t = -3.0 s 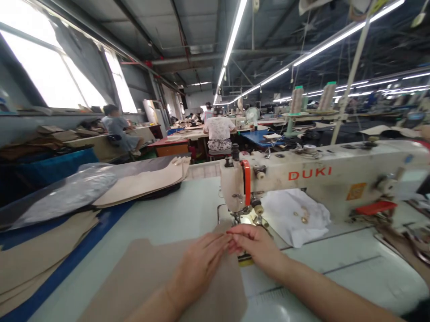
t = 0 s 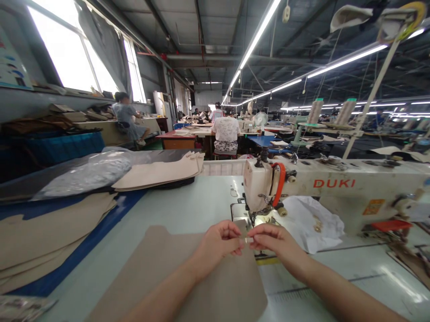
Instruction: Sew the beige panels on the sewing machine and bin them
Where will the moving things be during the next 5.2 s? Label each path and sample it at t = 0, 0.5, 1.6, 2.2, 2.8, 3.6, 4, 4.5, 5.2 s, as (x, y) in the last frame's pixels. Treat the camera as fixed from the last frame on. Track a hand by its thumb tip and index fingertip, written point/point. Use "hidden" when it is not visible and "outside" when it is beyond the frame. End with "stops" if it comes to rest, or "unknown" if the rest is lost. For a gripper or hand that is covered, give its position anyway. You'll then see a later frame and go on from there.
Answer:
beige fabric panel: (181, 279) (181, 279) (181, 279) (181, 279) (181, 279) (188, 279) (184, 296) (184, 301) (186, 294)
small gold metal ring: (250, 240) (245, 237) (244, 235) (245, 237) (244, 236) (244, 236) (247, 240) (241, 240) hidden
small beige fabric tab: (245, 241) (240, 237) (244, 237) (245, 238) (247, 238) (250, 236) (253, 240) (246, 238) (248, 232)
left hand: (247, 243)/(238, 236) (248, 238)/(243, 236) (243, 240)/(239, 239) (244, 241)/(240, 237) (245, 240)/(245, 241) (236, 235)/(239, 228) (236, 244)/(240, 239) (239, 245)/(245, 243) (243, 239)/(246, 248)
right hand: (250, 237)/(247, 238) (246, 236)/(245, 238) (248, 238)/(250, 240) (248, 238)/(250, 239) (248, 239)/(248, 238) (254, 239)/(255, 240) (254, 238)/(261, 243) (243, 243)/(252, 245) (255, 237)/(252, 243)

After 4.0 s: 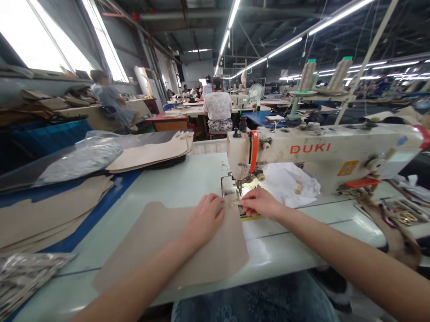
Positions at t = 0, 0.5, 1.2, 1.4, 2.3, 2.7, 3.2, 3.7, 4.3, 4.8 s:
beige fabric panel: (178, 246) (177, 248) (178, 245) (180, 243) (182, 242) (180, 240) (180, 237) (183, 235) (179, 241) (179, 241)
left hand: (223, 208)/(227, 204) (225, 208)/(230, 206) (229, 204)/(232, 210) (230, 203)/(232, 209) (231, 203)/(233, 208) (231, 204)/(231, 210) (234, 203)/(234, 210) (235, 202)/(236, 209) stops
right hand: (237, 202)/(243, 205) (228, 207)/(236, 208) (240, 202)/(237, 207) (242, 207)/(240, 211) (249, 229)/(246, 229) (237, 223)/(238, 223) (238, 224)/(240, 226) (238, 224)/(240, 226) (240, 217)/(237, 217) (240, 216)/(240, 216)

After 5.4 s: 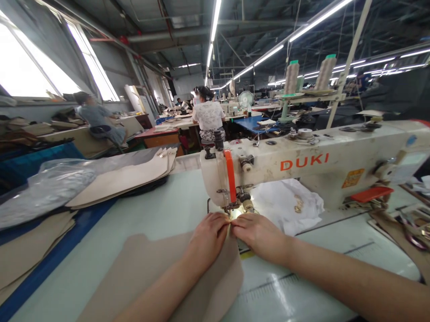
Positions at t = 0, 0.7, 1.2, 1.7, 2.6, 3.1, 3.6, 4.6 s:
beige fabric panel: (167, 281) (169, 274) (165, 280) (167, 283) (169, 274) (167, 278) outside outside
left hand: (227, 224)/(232, 225) (226, 220)/(231, 221) (226, 221)/(231, 223) (226, 227)/(231, 222) (225, 224)/(231, 222) (226, 224)/(231, 221) (210, 262)/(222, 253) outside
right hand: (236, 238)/(235, 237) (235, 235)/(233, 234) (235, 236)/(234, 235) (236, 238)/(235, 237) (234, 237)/(233, 236) (234, 237)/(233, 235) (224, 268)/(226, 269) (228, 266)/(224, 268)

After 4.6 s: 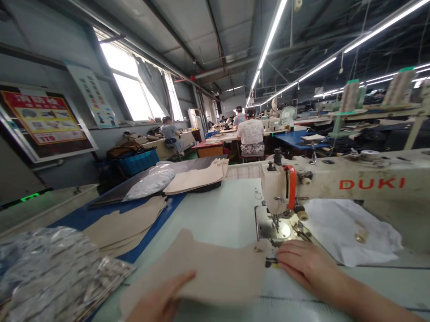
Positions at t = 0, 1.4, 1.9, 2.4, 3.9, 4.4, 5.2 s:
beige fabric panel: (124, 224) hidden (121, 227) (169, 245) (209, 273) (210, 274) (218, 261)
right hand: (282, 262)/(276, 264) (284, 257)/(285, 267) (285, 257)/(287, 268) (287, 265)/(281, 258) (253, 300)/(242, 257) (254, 299)/(243, 257) (285, 252)/(279, 255)

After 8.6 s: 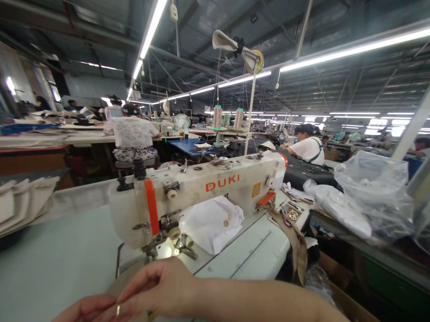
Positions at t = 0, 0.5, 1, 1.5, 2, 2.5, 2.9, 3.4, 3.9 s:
small gold metal ring: (118, 310) (116, 317) outside outside outside outside outside (118, 321) (120, 318)
small beige fabric tab: hidden hidden outside outside outside outside outside outside (121, 321)
right hand: outside/(121, 303) outside/(121, 302) outside/(121, 317) outside outside (125, 317)/outside (124, 319)/outside (128, 317)/outside (128, 317)/(125, 321)

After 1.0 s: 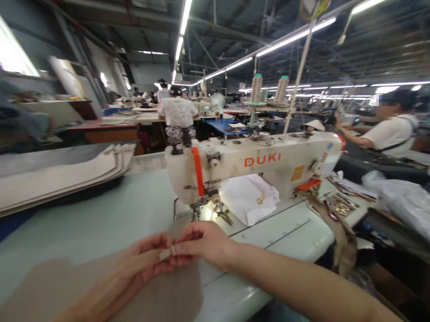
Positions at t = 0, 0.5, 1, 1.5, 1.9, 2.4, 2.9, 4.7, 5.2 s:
beige fabric panel: (114, 291) (114, 291) (114, 291) (114, 291) (114, 291) (114, 291) (114, 291) outside outside
small beige fabric tab: (166, 254) (168, 261) (171, 258) (172, 253) (173, 254) (176, 252) (178, 250) (186, 234) hidden
left hand: (169, 250)/(171, 252) (173, 265)/(167, 263) (167, 264)/(167, 261) (170, 258)/(167, 252) (171, 254)/(167, 251) (172, 252)/(173, 249) (174, 251)/(177, 255) (180, 241)/(185, 250) (179, 240)/(183, 248)
right hand: (170, 250)/(177, 247) (162, 272)/(174, 255) (175, 261)/(175, 266) (180, 249)/(181, 259) (180, 249)/(181, 258) (182, 249)/(182, 255) (182, 249)/(180, 251) (188, 237)/(188, 241) (203, 250)/(202, 255)

